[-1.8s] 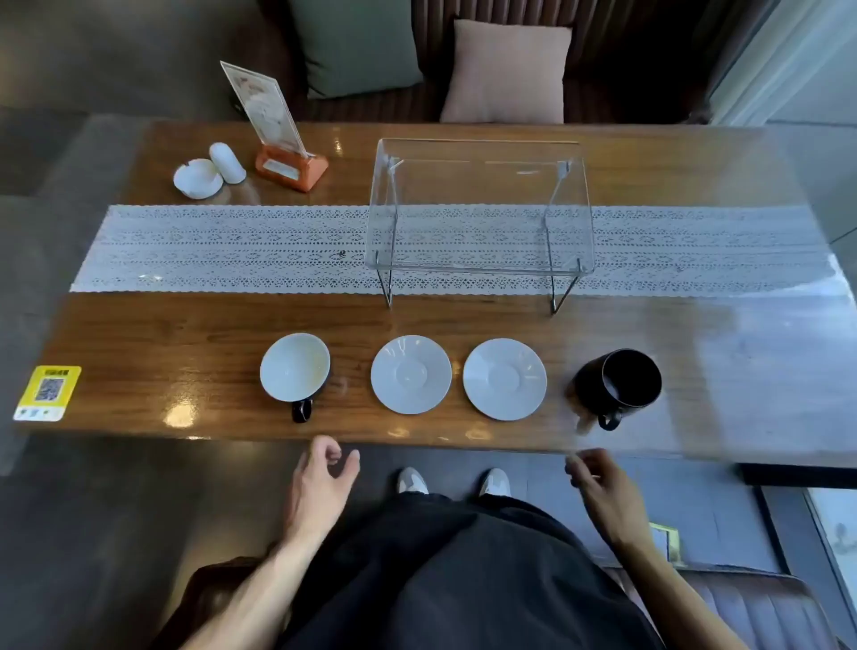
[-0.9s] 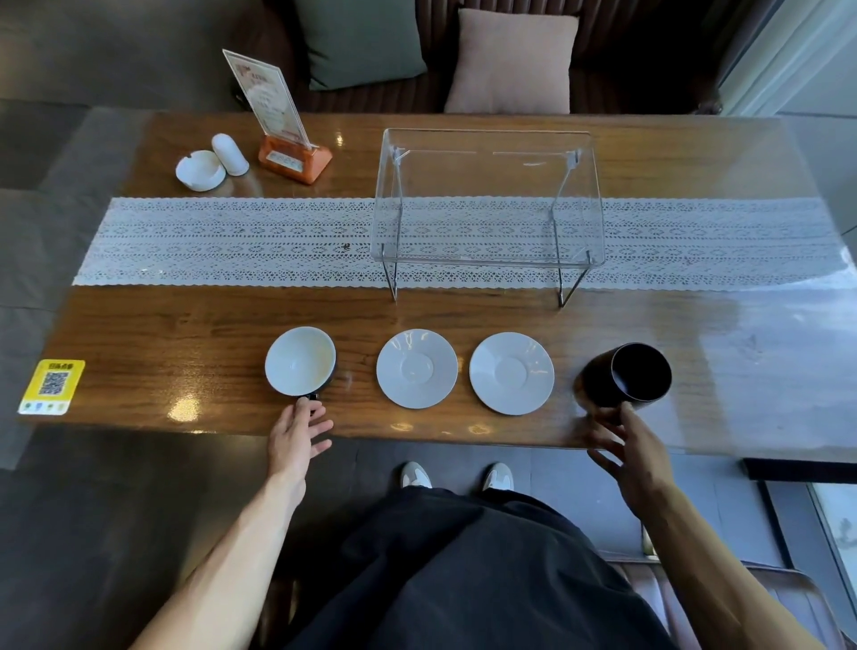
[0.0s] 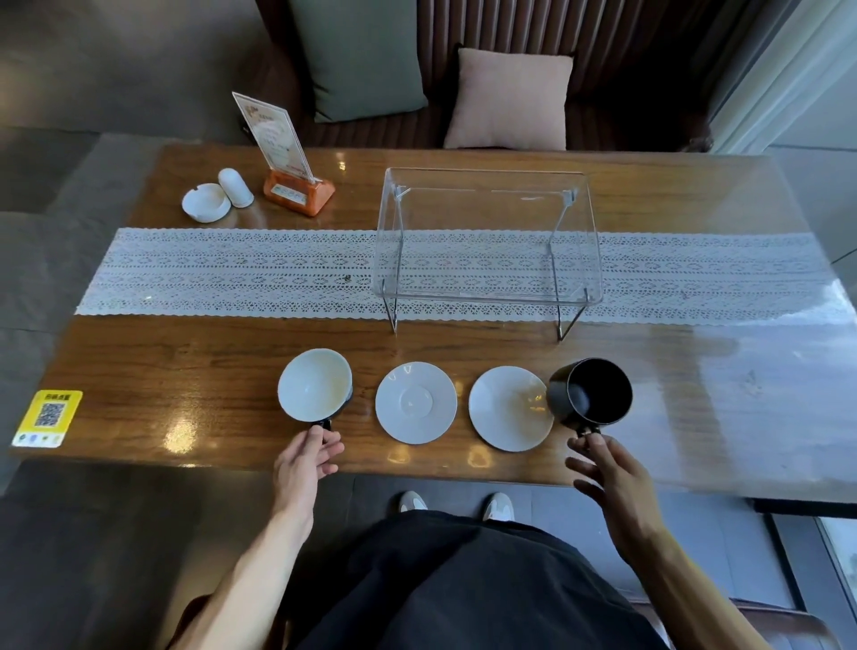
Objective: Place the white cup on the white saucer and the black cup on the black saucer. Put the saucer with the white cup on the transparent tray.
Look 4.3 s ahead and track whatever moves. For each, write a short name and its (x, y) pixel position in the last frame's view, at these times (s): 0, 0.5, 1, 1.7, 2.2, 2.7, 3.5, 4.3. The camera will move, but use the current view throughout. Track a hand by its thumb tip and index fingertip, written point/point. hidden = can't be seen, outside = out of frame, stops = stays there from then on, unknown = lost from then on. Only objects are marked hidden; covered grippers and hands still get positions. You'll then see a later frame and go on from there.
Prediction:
white cup with black handle: (316, 387) (386, 384) (404, 389) (414, 395) stops
black mug: (591, 394) (536, 393) (523, 397) stops
left hand: (317, 427)/(335, 435) (379, 428)/(396, 437) (395, 434)/(411, 443) (414, 437)/(426, 445) (419, 435)/(432, 440) (419, 437)/(429, 440) (372, 404)/(374, 382) (363, 414)/(379, 380)
right hand: (591, 436)/(572, 444) (544, 433)/(526, 448) (533, 435)/(517, 451) (518, 435)/(501, 446) (516, 437)/(504, 456) (517, 441)/(518, 446) (438, 438)/(448, 412) (438, 432)/(451, 411)

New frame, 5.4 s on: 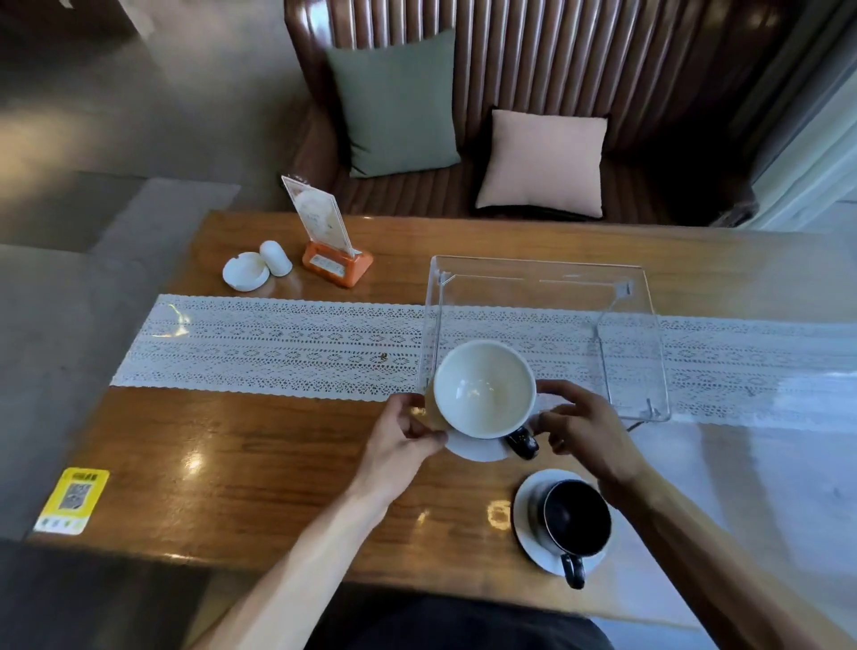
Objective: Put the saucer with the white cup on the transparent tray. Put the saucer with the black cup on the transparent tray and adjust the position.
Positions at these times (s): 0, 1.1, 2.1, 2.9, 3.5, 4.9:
white cup with black handle: (483, 391) (480, 288) (478, 281) stops
black mug: (572, 519) (572, 519) (572, 519) (572, 519) (570, 516) (600, 381)
white saucer: (482, 413) (479, 306) stops
white saucer: (560, 523) (560, 523) (560, 523) (560, 523) (562, 518) (587, 396)
left hand: (445, 437)/(430, 402) (449, 334)/(445, 322) (481, 366)/(482, 358) (522, 531)/(522, 479) (524, 536)/(525, 483) (534, 412)/(545, 351)
right hand: (536, 431)/(522, 395) (519, 307)/(508, 284) (569, 364)/(556, 347) (604, 544)/(612, 499) (605, 553)/(599, 494) (634, 429)/(633, 370)

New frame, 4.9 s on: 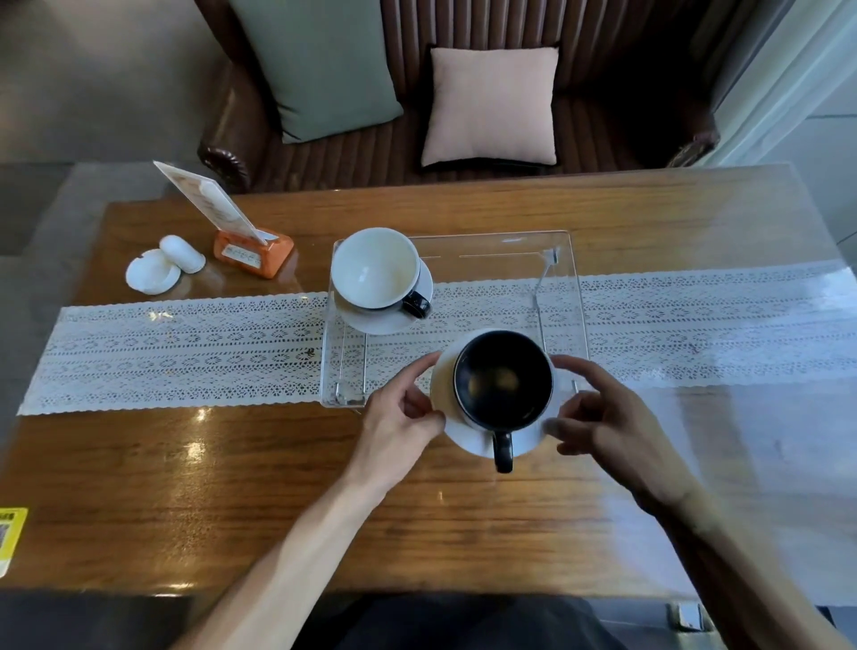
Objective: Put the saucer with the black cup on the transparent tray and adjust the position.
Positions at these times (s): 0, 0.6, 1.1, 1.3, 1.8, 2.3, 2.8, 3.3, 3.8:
black mug: (502, 382) (503, 323) (502, 315) (503, 313) (503, 313) (510, 281) (512, 269) stops
white saucer: (494, 395) (495, 345) (497, 342) (496, 340) (497, 340) (504, 306) (507, 291) stops
left hand: (442, 416)/(447, 350) (448, 357)/(441, 314) (450, 373)/(438, 340) (460, 411)/(454, 362) (466, 427)/(462, 371) (486, 393)/(473, 342) (493, 381)/(479, 326) (490, 375)/(477, 323) (391, 370)/(374, 333)
right hand: (548, 425)/(542, 363) (546, 367)/(541, 319) (537, 382)/(542, 349) (534, 421)/(540, 377) (525, 435)/(530, 381) (532, 391)/(539, 344) (535, 373)/(543, 329) (536, 369)/(543, 328) (434, 389)/(434, 356)

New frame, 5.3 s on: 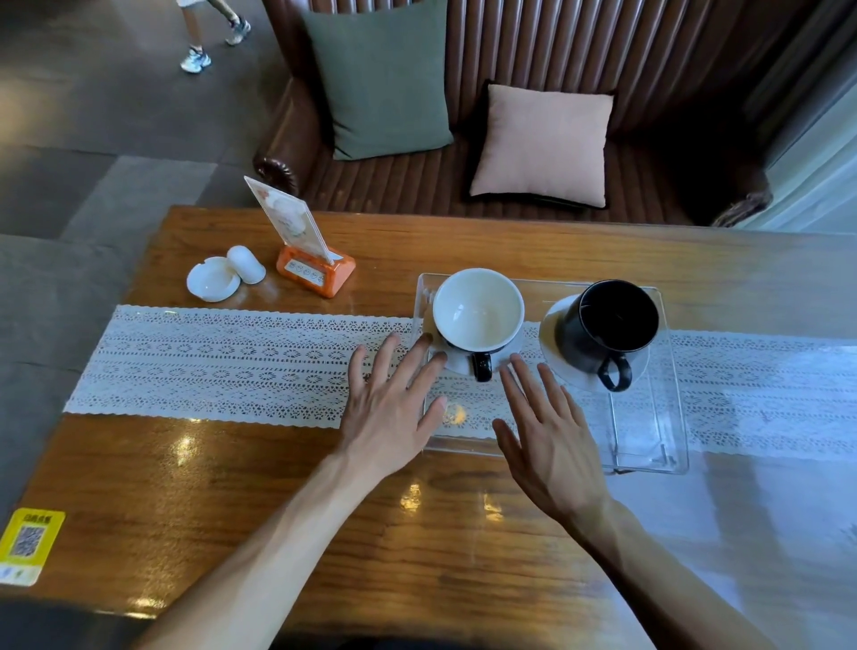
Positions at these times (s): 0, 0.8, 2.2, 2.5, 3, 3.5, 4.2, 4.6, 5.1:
left hand: (441, 396)/(435, 359) (443, 408)/(437, 372) (468, 383)/(465, 370) (470, 383)/(465, 371) (472, 383)/(467, 374) (450, 404)/(445, 371) (444, 403)/(435, 373) (447, 409)/(436, 373) (465, 434)/(465, 421)
right hand: (500, 420)/(508, 371) (491, 424)/(498, 375) (490, 424)/(494, 371) (491, 426)/(495, 373) (491, 426)/(495, 373) (493, 424)/(502, 370) (491, 423)/(494, 372) (491, 423)/(496, 370) (544, 452)/(536, 440)

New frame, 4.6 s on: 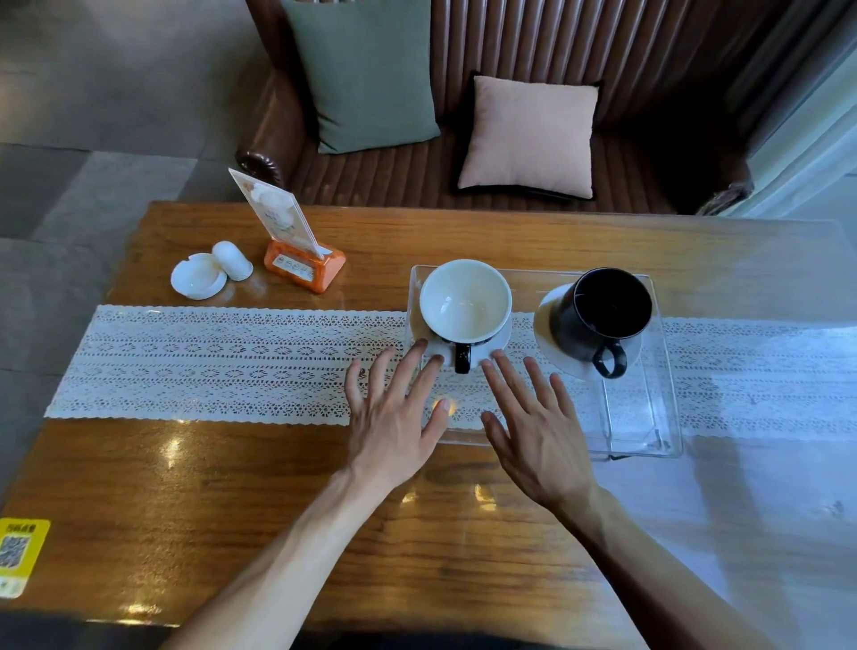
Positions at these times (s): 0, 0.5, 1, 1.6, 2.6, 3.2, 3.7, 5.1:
black mug: (603, 312) (603, 312) (603, 312) (604, 312) (614, 315) (616, 313) (617, 311) (627, 316)
white saucer: (587, 330) (587, 330) (587, 330) (589, 332) (598, 334) (599, 333) stops
left hand: (444, 401)/(432, 366) (463, 426)/(463, 412) (569, 414)/(556, 384) (575, 399)/(559, 365) (584, 409)/(570, 364) (590, 411)/(574, 364) (593, 410)/(578, 361) (631, 379)/(619, 372)
right hand: (488, 413)/(492, 360) (542, 441)/(534, 429) (645, 419)/(642, 376) (647, 413)/(630, 366) (652, 409)/(640, 369) (650, 404)/(643, 366) (652, 399)/(647, 366) (652, 415)/(635, 374)

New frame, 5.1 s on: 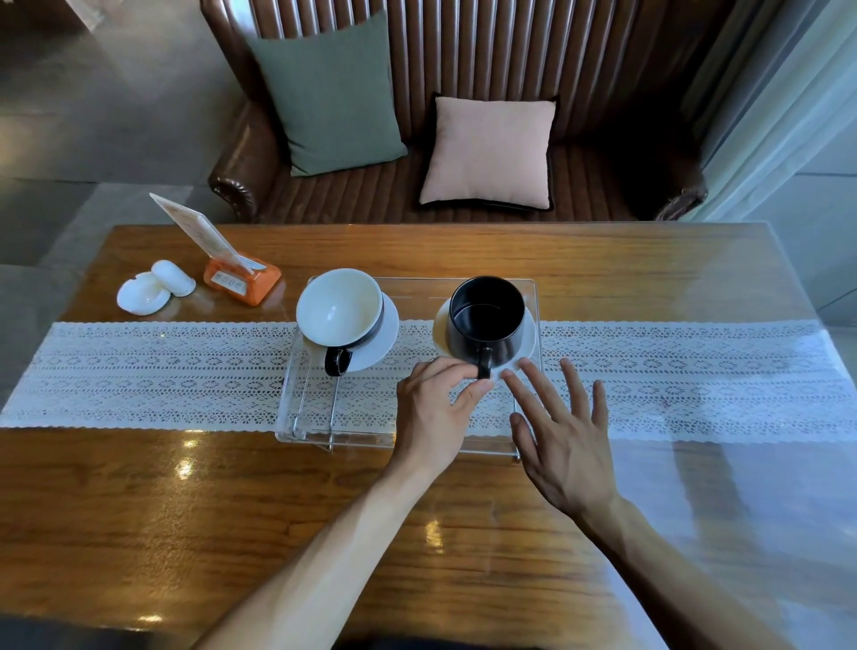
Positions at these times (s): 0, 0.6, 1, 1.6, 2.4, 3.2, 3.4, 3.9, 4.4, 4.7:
left hand: (488, 378)/(483, 372) (490, 378)/(485, 373) (486, 378)/(482, 374) (491, 376)/(486, 373) (492, 376)/(487, 378) (491, 376)/(486, 375) (492, 377)/(485, 375) (464, 408)/(457, 367) (460, 404)/(455, 368) (461, 414)/(457, 368)

